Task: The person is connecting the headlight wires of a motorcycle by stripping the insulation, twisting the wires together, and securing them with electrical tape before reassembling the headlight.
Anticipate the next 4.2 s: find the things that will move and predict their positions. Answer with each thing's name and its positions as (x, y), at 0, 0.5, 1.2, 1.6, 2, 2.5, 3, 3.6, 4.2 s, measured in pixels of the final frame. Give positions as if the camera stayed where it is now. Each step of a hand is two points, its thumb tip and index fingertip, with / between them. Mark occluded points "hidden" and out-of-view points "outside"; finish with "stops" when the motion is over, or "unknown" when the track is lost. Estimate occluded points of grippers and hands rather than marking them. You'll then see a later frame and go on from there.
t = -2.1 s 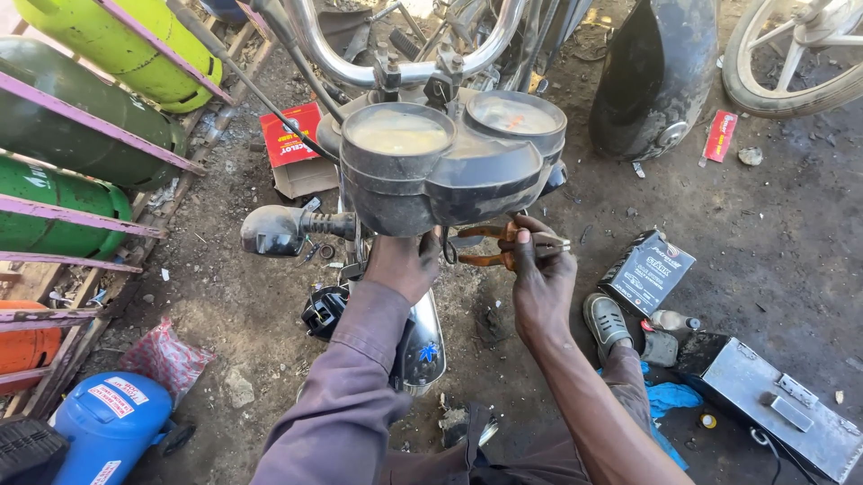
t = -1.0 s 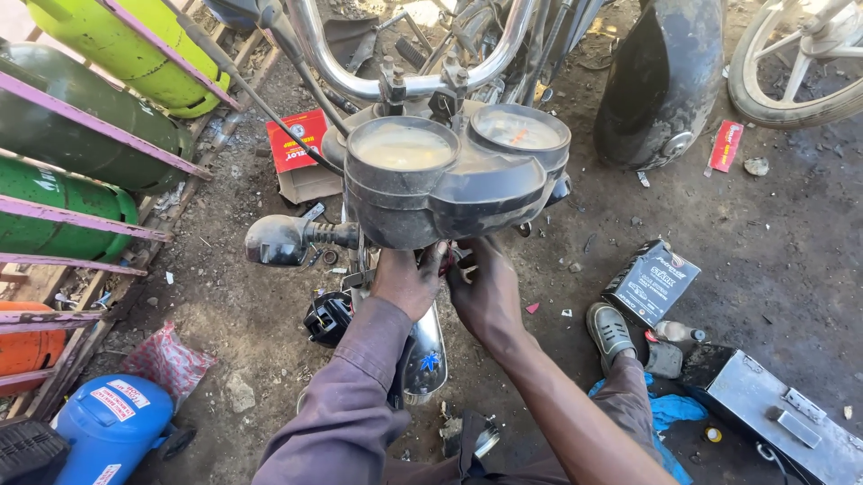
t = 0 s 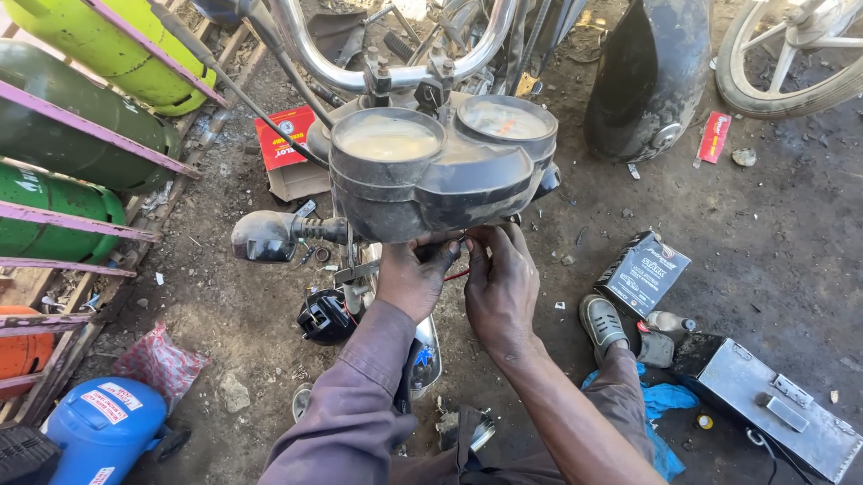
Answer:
right hand: (472, 239)/(470, 237) (472, 234)/(473, 245) (468, 244)/(468, 239) (477, 236)/(476, 236) (472, 230)/(465, 237) (475, 239)/(476, 236) (476, 244)/(476, 248) (470, 248)/(461, 252) (471, 258)/(462, 261)

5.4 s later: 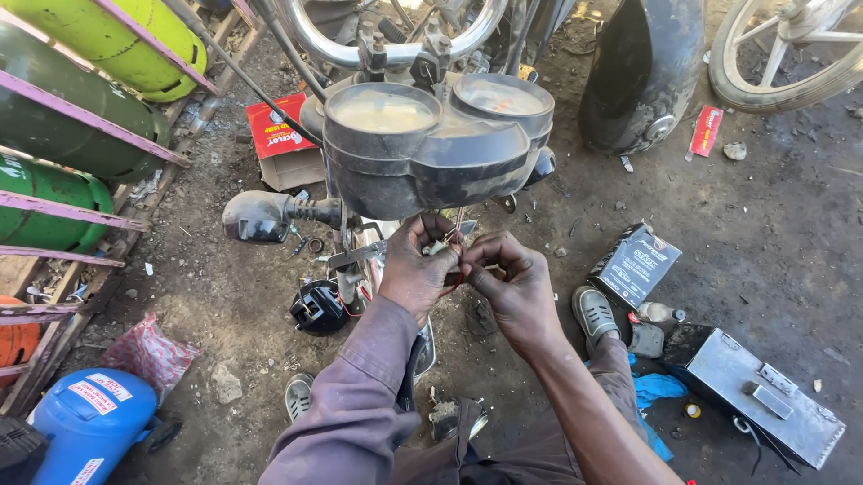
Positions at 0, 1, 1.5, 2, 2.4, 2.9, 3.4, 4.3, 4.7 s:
roll of black electrical tape: (316, 245) (316, 245) (316, 245) (316, 245) (316, 245) (316, 245) (316, 245) (313, 239) (269, 257)
headlight wires with white connector: (452, 242) (458, 242) (453, 244) (455, 243) (454, 240) (452, 240) (427, 237) stops
left hand: (460, 245)/(453, 227) (455, 232)/(456, 233) (450, 230)/(452, 231) (450, 233)/(449, 227) (444, 233)/(447, 224) (442, 259)/(431, 220) (279, 321)/(280, 306) (264, 299)/(263, 289) (257, 299)/(253, 284)
right hand: (458, 265)/(463, 261) (464, 263)/(461, 252) (459, 226)/(460, 230) (466, 230)/(458, 232) (456, 233)/(453, 233) (471, 228)/(474, 220) (278, 340)/(269, 329) (305, 263)/(312, 255) (262, 254)/(264, 248)

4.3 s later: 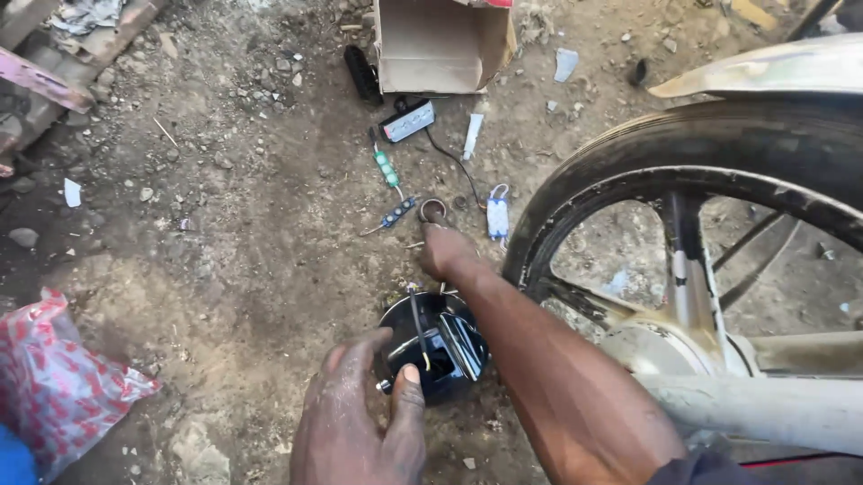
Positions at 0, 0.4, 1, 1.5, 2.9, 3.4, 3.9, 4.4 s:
roll of black electrical tape: (433, 212) (443, 253) hidden hidden hidden hidden hidden hidden
left hand: (405, 377)/(391, 336) (414, 393)/(385, 328) unknown
right hand: (416, 257)/(425, 243) (441, 244)/(450, 225) unknown

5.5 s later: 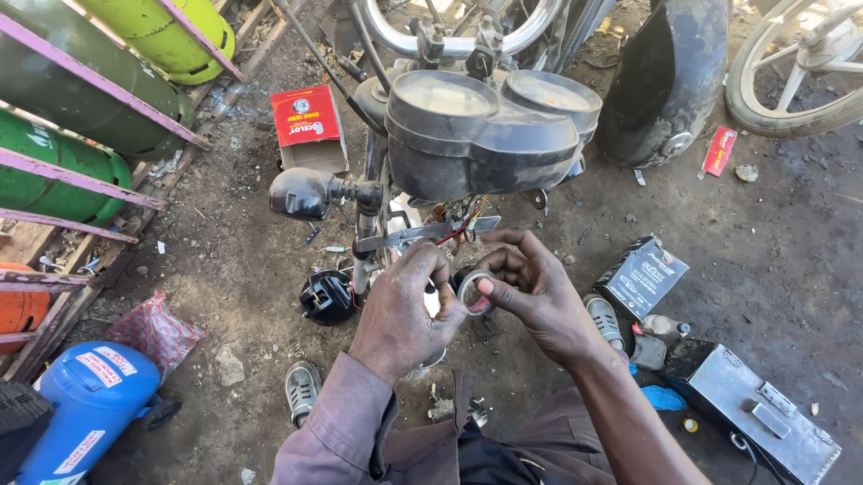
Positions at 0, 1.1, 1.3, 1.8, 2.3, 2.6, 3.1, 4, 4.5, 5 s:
roll of black electrical tape: (476, 291) (528, 247) (530, 249) (526, 249) (527, 240) (516, 230) stops
headlight wires with white connector: (462, 226) (474, 216) (475, 214) (481, 223) (480, 225) (478, 226) (474, 235) (470, 222) (469, 234) (480, 230)
left hand: (446, 291)/(442, 288) (487, 231)/(476, 209) (480, 224)/(475, 224) (490, 234)/(488, 228) (490, 233)/(481, 221) (491, 233)/(488, 225) (473, 225)/(478, 225) (477, 226)/(475, 222) (482, 232)/(476, 225) (486, 238)/(483, 227)
right hand: (478, 279)/(481, 239) (525, 268)/(536, 252) (528, 275)/(540, 264) (525, 274)/(535, 261) (527, 264)/(538, 252) (517, 251)/(528, 236) (517, 245)/(517, 225) (522, 247)/(526, 230) (510, 254)/(514, 239) (516, 248)/(519, 230)

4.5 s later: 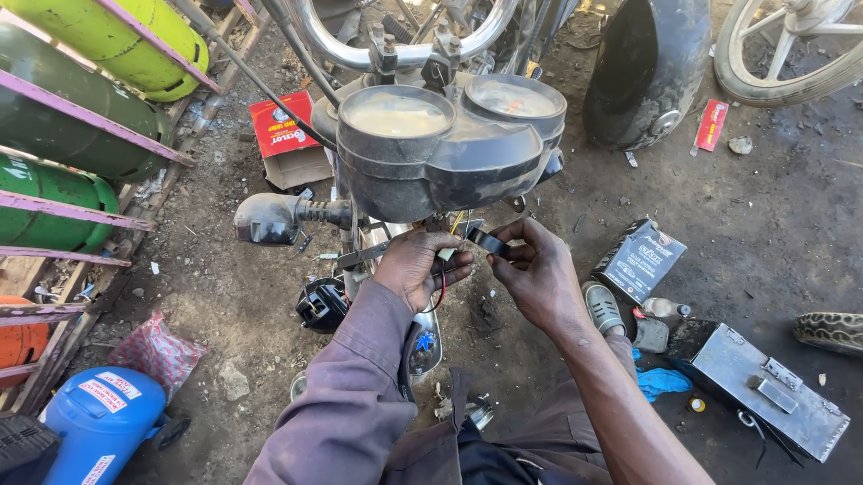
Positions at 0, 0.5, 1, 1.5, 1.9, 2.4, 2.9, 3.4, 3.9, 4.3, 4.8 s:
roll of black electrical tape: (489, 244) (491, 239) (498, 237) (500, 236) (491, 235) (459, 220) (455, 223) (457, 219) (457, 220) (450, 223) (463, 221)
headlight wires with white connector: (449, 242) (459, 238) (467, 245) (471, 247) (467, 241) (472, 246) (472, 249) (478, 247) (476, 248) (469, 232) (454, 233)
left hand: (462, 240)/(456, 232) (467, 245)/(464, 233) (468, 233)/(470, 234) (477, 238)/(475, 237) (466, 246)/(470, 242) (480, 241)/(482, 240) (478, 239)/(477, 240) (470, 229)/(478, 239) (467, 239)/(464, 238) (474, 241)/(472, 236) (457, 233)/(455, 236)
right hand: (491, 262)/(494, 245) (496, 256)/(497, 237) (503, 249)/(501, 227) (505, 249)/(501, 225) (484, 240)/(489, 217) (471, 231)/(468, 210) (473, 234)/(472, 234) (477, 227)/(477, 229) (479, 234)/(475, 232) (478, 240)/(465, 228) (475, 227)/(471, 223)

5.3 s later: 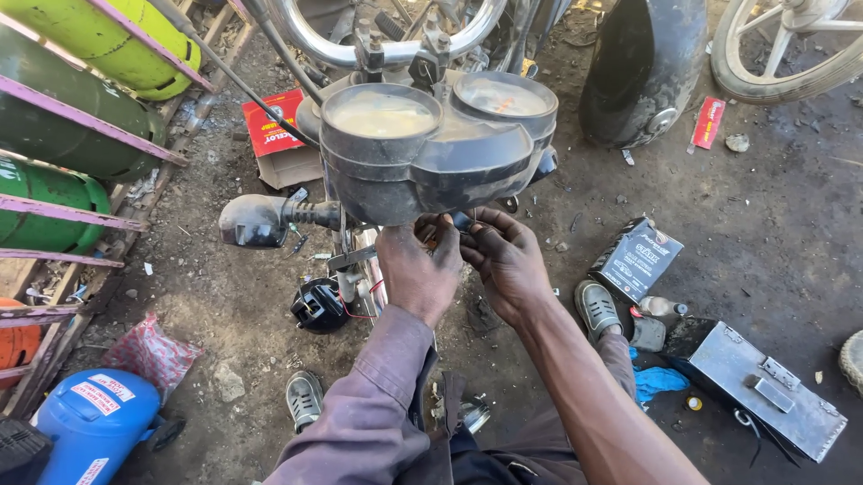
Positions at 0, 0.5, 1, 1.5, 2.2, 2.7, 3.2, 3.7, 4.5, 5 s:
roll of black electrical tape: (458, 221) (465, 220) (466, 220) (470, 220) (472, 224) (494, 245) (508, 254) (502, 251) (462, 226) (465, 227)
headlight wires with white connector: (434, 236) (435, 232) (434, 229) (436, 228) (446, 235) (479, 224) (481, 245) stops
left hand: (444, 220)/(449, 227) (452, 210)/(443, 193) (446, 218)/(450, 198) (444, 218)/(447, 202) (436, 231)/(436, 217) (467, 229)/(470, 234) (478, 239)/(493, 230) (484, 246)/(473, 226) (485, 240)/(439, 219) (467, 228)/(462, 208)
right hand: (470, 228)/(466, 212) (477, 227)/(477, 216) (478, 231)/(477, 216) (477, 229)/(480, 214) (473, 222)/(482, 212) (485, 270)/(492, 253) (517, 276)/(508, 269) (515, 259)/(512, 255) (483, 219)/(486, 216) (494, 218)/(495, 208)

